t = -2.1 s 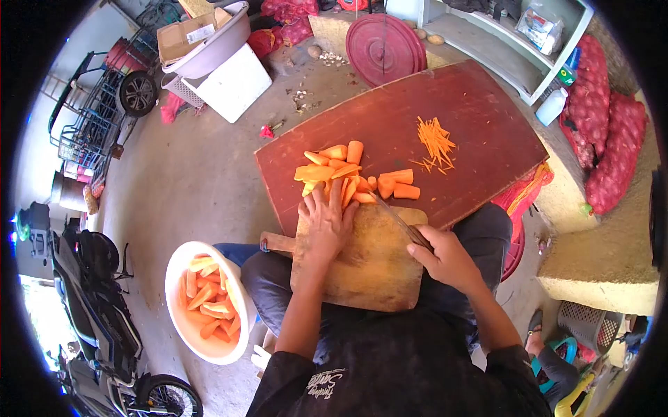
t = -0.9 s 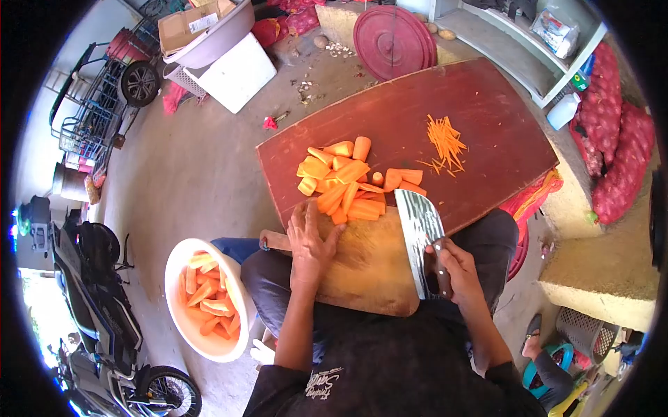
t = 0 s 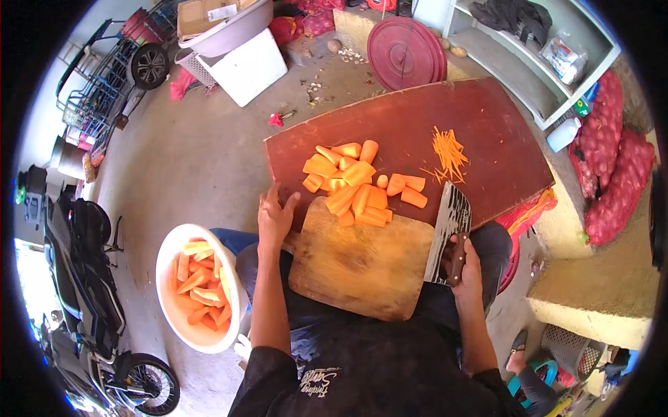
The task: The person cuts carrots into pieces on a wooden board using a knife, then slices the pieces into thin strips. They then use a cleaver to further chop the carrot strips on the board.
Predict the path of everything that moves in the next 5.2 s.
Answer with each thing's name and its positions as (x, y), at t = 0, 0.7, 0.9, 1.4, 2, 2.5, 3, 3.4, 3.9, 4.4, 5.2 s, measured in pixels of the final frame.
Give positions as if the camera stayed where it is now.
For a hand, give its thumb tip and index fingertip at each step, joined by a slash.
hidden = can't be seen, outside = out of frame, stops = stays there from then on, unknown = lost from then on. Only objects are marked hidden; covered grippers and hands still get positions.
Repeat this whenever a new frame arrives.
cleaver with wooden handle: (451, 234) (460, 227) (459, 226) (462, 257) (450, 255) (455, 245) (451, 249) (426, 261) (418, 246) (423, 254) (410, 270)
wooden cutting board: (361, 259) (361, 259) (361, 259) (368, 267) (373, 269) (372, 268) (371, 267) (369, 261) stops
low red wooden table: (412, 162) (407, 175) stops
pile of carrot chunks: (350, 181) (350, 181) (350, 181) (350, 181) (351, 194) (349, 197) (349, 197) (355, 193) (357, 181) (354, 181) (351, 182)
peeled carrot chunk: hidden hidden hidden hidden hidden hidden hidden hidden hidden (368, 194) (354, 217)
left hand: (294, 193)/(277, 182) (285, 202)/(277, 197) (285, 195)/(278, 192) (336, 256)/(319, 220) (379, 230)/(370, 193) (340, 246)/(317, 215) (331, 216)/(309, 195) (366, 226)/(359, 188) (356, 191)/(355, 160) (378, 205)/(375, 171) (365, 229)/(352, 211)
right hand: (469, 239)/(453, 237) (477, 234)/(464, 234) (475, 235)/(463, 234) (480, 263)/(469, 270) (461, 271)/(460, 267) (467, 266)/(468, 262) (463, 273)/(463, 268) (446, 285)/(447, 273) (427, 266)/(435, 258) (436, 283)/(436, 272) (424, 296)/(425, 276)

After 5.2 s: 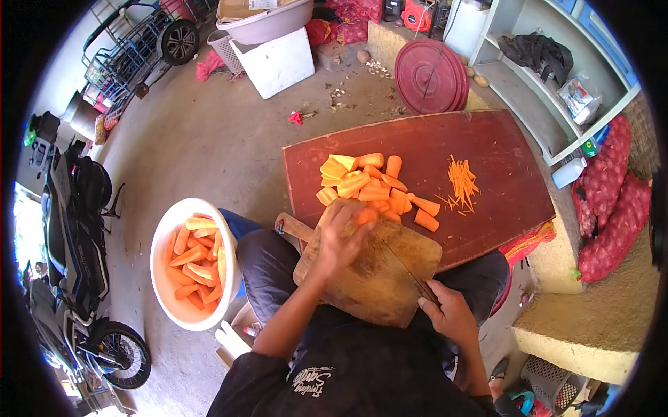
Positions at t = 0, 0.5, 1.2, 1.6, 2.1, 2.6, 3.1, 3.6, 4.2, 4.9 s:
cleaver with wooden handle: (411, 274) (406, 267) (386, 274) (380, 274) (379, 271) (371, 262) (373, 270) (368, 260) (362, 259) (363, 267)
peeled carrot chunk: (365, 216) (355, 228) (352, 252) (349, 250) (350, 251) (355, 246) stops
left hand: (374, 228)/(365, 210) (360, 240)/(362, 221) (355, 261)/(353, 247) (355, 262)/(353, 249) (349, 267)/(355, 249) (347, 267)/(353, 252) (347, 272)/(354, 255) (345, 270)/(352, 254) (343, 273)/(352, 257) (343, 275)/(351, 257)
right hand: (422, 301)/(424, 282) (417, 294)/(419, 278) (402, 302)/(403, 283) (398, 307)/(397, 279) (396, 301)/(395, 277) (392, 294)/(391, 269) (389, 302)/(389, 277) (386, 294)/(388, 271) (379, 286)/(378, 266) (381, 298)/(381, 275)

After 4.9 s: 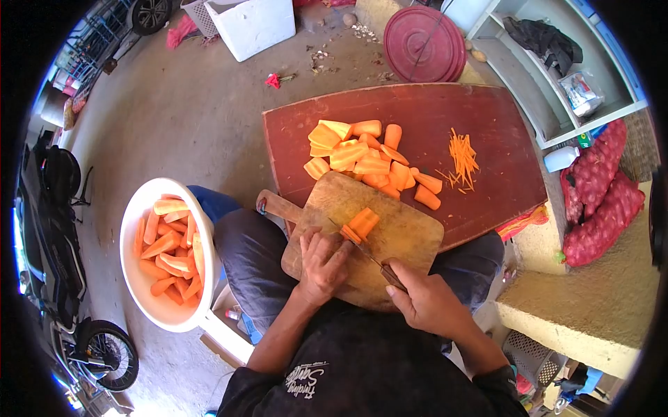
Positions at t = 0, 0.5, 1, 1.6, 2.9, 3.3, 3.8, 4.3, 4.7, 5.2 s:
cleaver with wooden handle: (368, 255) (360, 243) (367, 250) (363, 248) (363, 251) (390, 236) (411, 248) (408, 244) (405, 243) (397, 240)
peeled carrot chunk: (359, 226) (362, 225) (359, 226) (360, 224) (362, 226) (361, 230) (371, 200) (371, 165) hidden hidden
stack of carrot slices: hidden hidden hidden hidden hidden hidden hidden hidden (373, 175) (355, 225)
left hand: (340, 261)/(350, 241) (339, 257)/(351, 243) (338, 256)/(350, 241) (340, 260)/(348, 244) (337, 255)/(347, 242) (362, 247)/(358, 217) (369, 218)/(375, 188) (363, 182)/(370, 152) (367, 191)/(371, 157) (358, 242)/(345, 203)
right hand: (390, 290)/(389, 264) (376, 273)/(377, 252) (388, 283)/(387, 258) (381, 281)/(380, 257) (380, 280)/(379, 261) (412, 268)/(407, 247) (426, 260)/(418, 262) (422, 255)/(414, 258) (422, 254)/(412, 253) (410, 268)/(407, 261)

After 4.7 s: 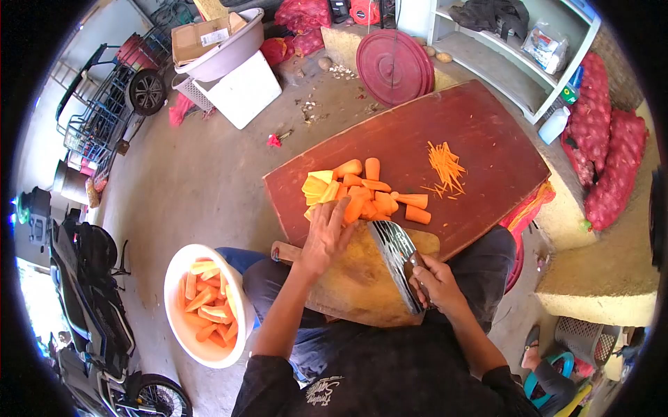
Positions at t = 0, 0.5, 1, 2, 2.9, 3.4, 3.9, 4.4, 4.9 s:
cleaver with wooden handle: (398, 261) (386, 259) (383, 260) (373, 282) (364, 276) (359, 273) (359, 276) (364, 282) (369, 287)
stack of carrot slices: (353, 210) (350, 255) (356, 257) (357, 272) stops
left hand: (353, 224)/(346, 196) (358, 269)/(336, 238) (359, 275)/(354, 256) (362, 286)/(360, 271) (360, 287)/(360, 272) (361, 287)/(357, 273) (359, 291)/(358, 278) (355, 293)/(357, 276) (352, 297)/(355, 280)
right hand: (415, 267)/(407, 268) (401, 282)/(401, 276) (399, 281)/(398, 277) (390, 306)/(391, 290) (380, 295)/(381, 279) (376, 297)/(374, 278) (375, 300)/(374, 283) (381, 304)/(380, 286) (389, 314)/(389, 296)

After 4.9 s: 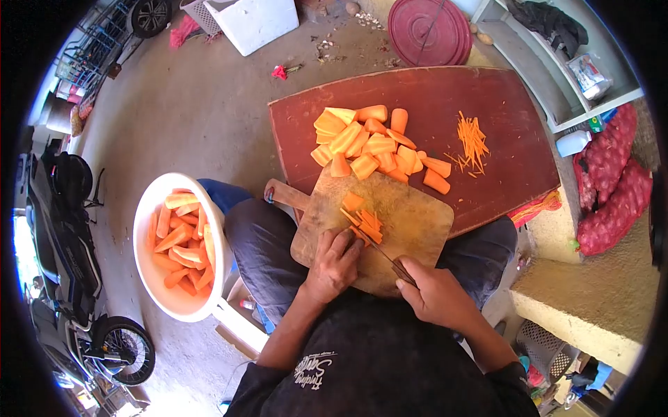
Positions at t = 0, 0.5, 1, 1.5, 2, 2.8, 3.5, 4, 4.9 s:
cleaver with wooden handle: (381, 251) (374, 246) (368, 242) (369, 243) (372, 250) (367, 246) (370, 235) (415, 237) (427, 237)
left hand: (353, 258)/(362, 240) (349, 261)/(360, 240) (349, 262)/(359, 240) (351, 263)/(362, 240) (350, 267)/(359, 242) (351, 265)/(357, 243) (350, 257)/(357, 241) (360, 246)/(348, 213) (359, 205)/(369, 188)
right hand: (400, 286)/(401, 266) (391, 275)/(391, 255) (386, 272)/(388, 251) (387, 276)/(387, 253) (390, 283)/(390, 263) (380, 273)/(383, 255) (395, 267)/(392, 248) (434, 247)/(421, 248) (441, 262)/(433, 254)

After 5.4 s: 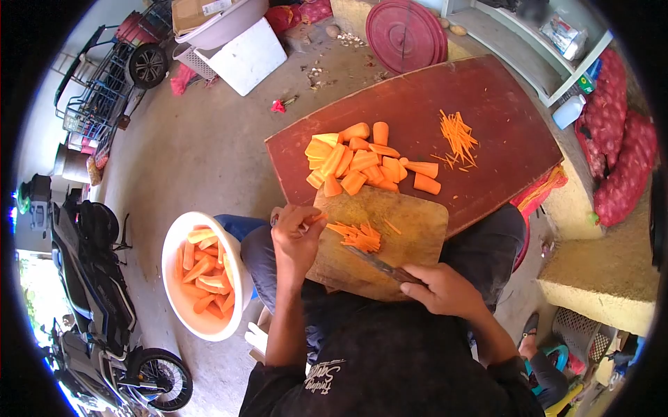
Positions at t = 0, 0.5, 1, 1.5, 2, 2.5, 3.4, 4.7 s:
cleaver with wooden handle: (381, 265) (385, 248) (379, 255) (367, 252) (362, 252) (363, 258) (426, 239) (486, 175)
stack of carrot slices: (358, 237) (369, 221) (369, 221) (369, 221) (369, 221) (369, 221) (370, 223) (469, 133)
small carrot slice: (314, 218) (351, 243) (354, 240) (360, 243) (357, 243) (356, 242) (357, 236) hidden
left hand: (322, 223)/(318, 212) (358, 252)/(356, 236) (350, 255)/(353, 237) (347, 258)/(353, 240) (344, 257)/(347, 240) (342, 258)/(344, 244) (347, 238)/(340, 212) (473, 140)/(466, 109)
right hand: (404, 287)/(403, 276) (404, 271)/(407, 263) (395, 282)/(400, 268) (381, 276)/(387, 263) (377, 277)/(380, 262) (382, 285)/(386, 270) (446, 241)/(436, 244) (505, 169)/(490, 170)

